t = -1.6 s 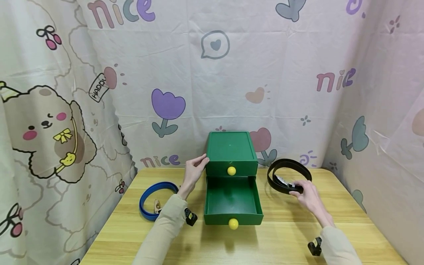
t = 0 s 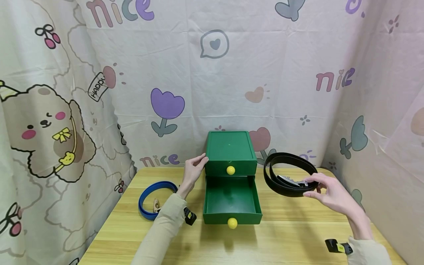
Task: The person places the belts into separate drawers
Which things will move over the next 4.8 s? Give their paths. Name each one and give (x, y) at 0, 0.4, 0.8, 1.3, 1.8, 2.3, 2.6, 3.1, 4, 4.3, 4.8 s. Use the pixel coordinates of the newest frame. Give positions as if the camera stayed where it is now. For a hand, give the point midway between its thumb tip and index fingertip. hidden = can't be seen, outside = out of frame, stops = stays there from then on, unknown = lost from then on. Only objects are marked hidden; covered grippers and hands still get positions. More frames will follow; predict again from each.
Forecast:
coiled black belt: (290, 174) (286, 179) (281, 185) (271, 193) (258, 198) (247, 197) (242, 196) (236, 197) (234, 197) stops
right hand: (302, 192) (302, 194) (299, 200) (290, 206) (276, 209) (263, 206) (256, 205) (249, 204) (240, 203) (239, 202) (237, 203)

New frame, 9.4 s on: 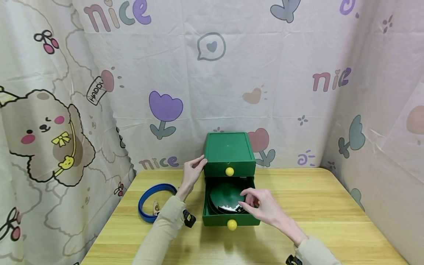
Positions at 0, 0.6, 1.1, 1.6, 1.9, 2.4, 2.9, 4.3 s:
right hand: (236, 204) (232, 217) (226, 226) (226, 231) (226, 231) (227, 231) (227, 231) (227, 223)

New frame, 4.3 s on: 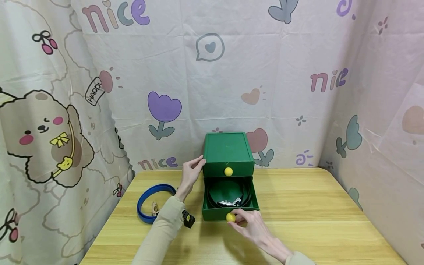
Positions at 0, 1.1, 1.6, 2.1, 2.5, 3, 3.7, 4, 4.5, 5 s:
green drawer with yellow knob: (230, 206) (230, 202) (230, 200) (230, 198) (230, 197) (230, 195) (230, 193) (230, 193) stops
right hand: (226, 223) (225, 216) (225, 214) (225, 210) (225, 209) (225, 205) (225, 203) (225, 202) (224, 199) (224, 198)

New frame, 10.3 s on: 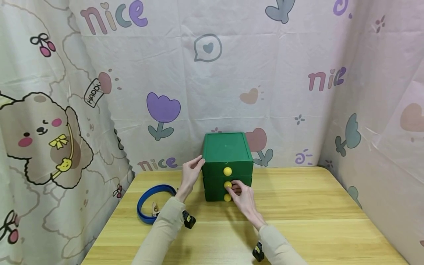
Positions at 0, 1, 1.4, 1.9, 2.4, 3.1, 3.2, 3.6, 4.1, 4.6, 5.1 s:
green drawer with yellow knob: (227, 195) (227, 195) (227, 195) (227, 195) (227, 195) (227, 195) (227, 195) (227, 196) (228, 198) (228, 201) (228, 204)
left hand: (198, 158) (192, 168) (203, 182) (218, 196) (224, 199) (225, 200) (225, 200) (226, 201) (226, 204) (226, 209) (227, 215)
right hand: (224, 188) (247, 155) stops

